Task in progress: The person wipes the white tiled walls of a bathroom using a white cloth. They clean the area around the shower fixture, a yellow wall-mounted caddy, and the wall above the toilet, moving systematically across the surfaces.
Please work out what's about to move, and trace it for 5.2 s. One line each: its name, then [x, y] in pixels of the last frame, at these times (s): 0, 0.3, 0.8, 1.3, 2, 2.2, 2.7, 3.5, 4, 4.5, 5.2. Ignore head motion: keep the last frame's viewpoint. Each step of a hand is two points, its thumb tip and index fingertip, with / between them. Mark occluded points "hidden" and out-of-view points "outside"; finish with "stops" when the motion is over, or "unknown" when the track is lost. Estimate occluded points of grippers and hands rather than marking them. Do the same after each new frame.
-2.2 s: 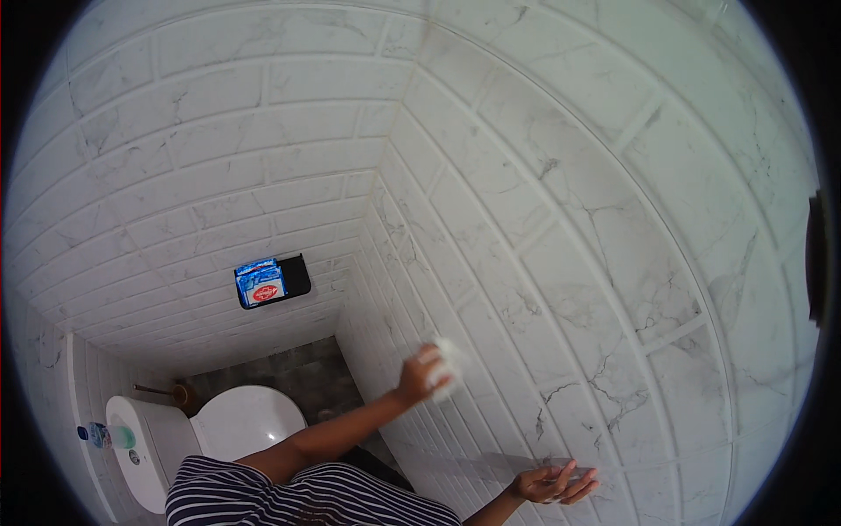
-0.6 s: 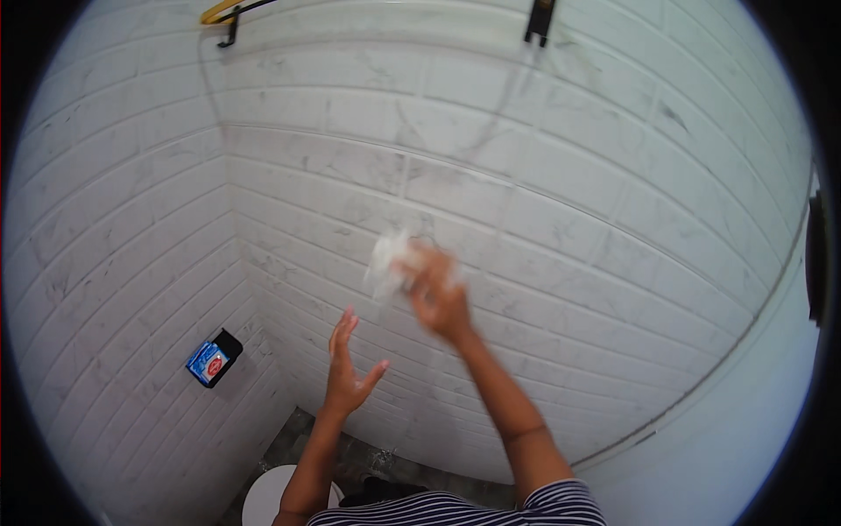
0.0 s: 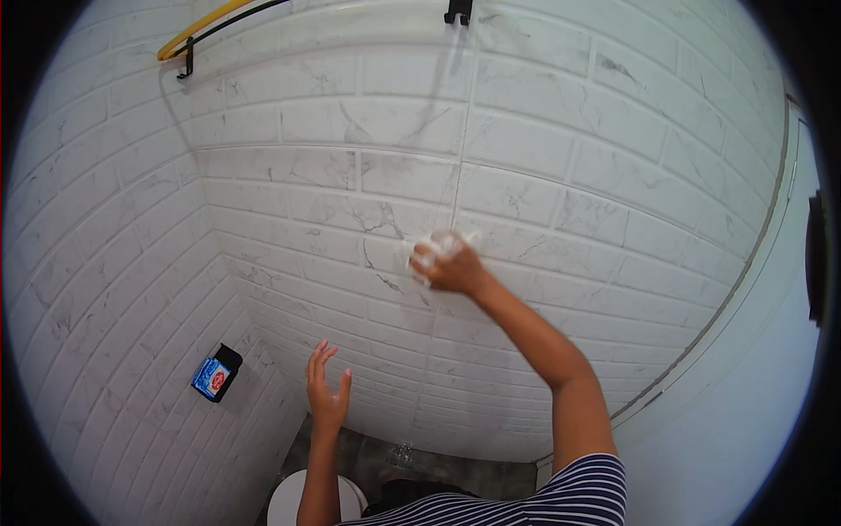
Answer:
white cleaning cloth: [442, 252] [525, 100] [496, 241] [485, 346] [527, 335] [559, 293] [551, 229] [724, 246] [625, 245] [680, 227] [725, 270]
left hand: [347, 371]/[334, 350] [373, 369]/[365, 351] [414, 364]/[407, 348] [441, 357]/[433, 338] [496, 306]/[495, 283] [512, 285]/[504, 258] [525, 282]/[507, 253] [520, 282]/[505, 254] [510, 301]/[508, 274] [510, 307]/[505, 278] [506, 308]/[501, 280]
right hand: [423, 256]/[419, 251] [482, 109]/[497, 96] [483, 252]/[480, 236] [471, 355]/[466, 346] [513, 341]/[515, 337] [550, 300]/[547, 296] [543, 243]/[544, 230] [734, 235]/[737, 240] [613, 257]/[616, 249] [670, 215]/[673, 217] [727, 258]/[731, 255]

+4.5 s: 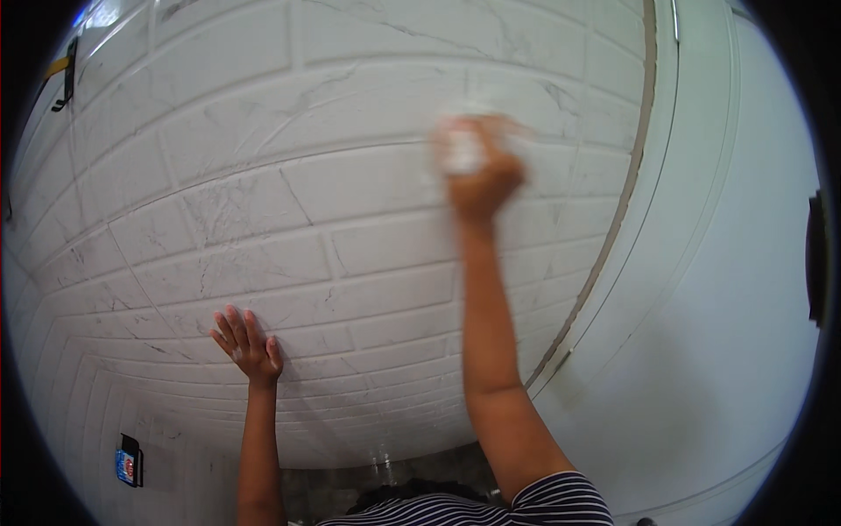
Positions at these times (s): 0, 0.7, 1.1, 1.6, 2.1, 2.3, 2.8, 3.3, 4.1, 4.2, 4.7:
white cleaning cloth: [468, 143] [600, 181] [310, 271] [535, 245] [304, 290] [498, 199] [395, 272] [507, 297] [427, 352] [477, 330] [354, 380]
right hand: [437, 133]/[451, 132] [597, 162]/[605, 155] [291, 287]/[288, 273] [517, 230]/[526, 227] [286, 303]/[282, 289] [472, 199]/[489, 184] [372, 282]/[377, 273] [499, 287]/[504, 282] [402, 360]/[409, 347] [461, 333]/[484, 317] [348, 389]/[336, 381]

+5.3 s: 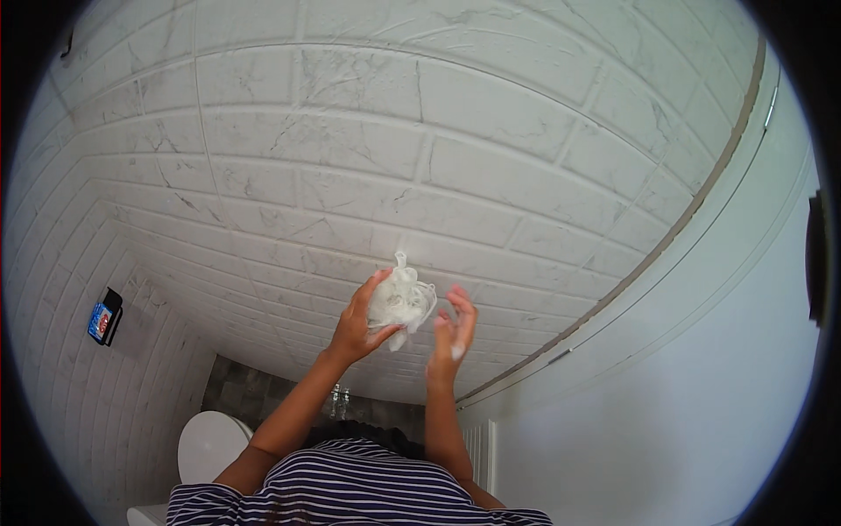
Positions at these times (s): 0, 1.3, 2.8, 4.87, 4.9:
white cleaning cloth: [399, 300] [435, 276] [510, 320] [418, 226] [419, 208]
left hand: [403, 328]/[382, 276] [351, 228]/[338, 194] [359, 258]/[350, 225] [350, 266]/[350, 242] [345, 272]/[346, 248]
right hand: [427, 316]/[442, 294] [409, 273]/[419, 266] [519, 311]/[525, 312] [390, 242]/[398, 223] [399, 221]/[412, 198]

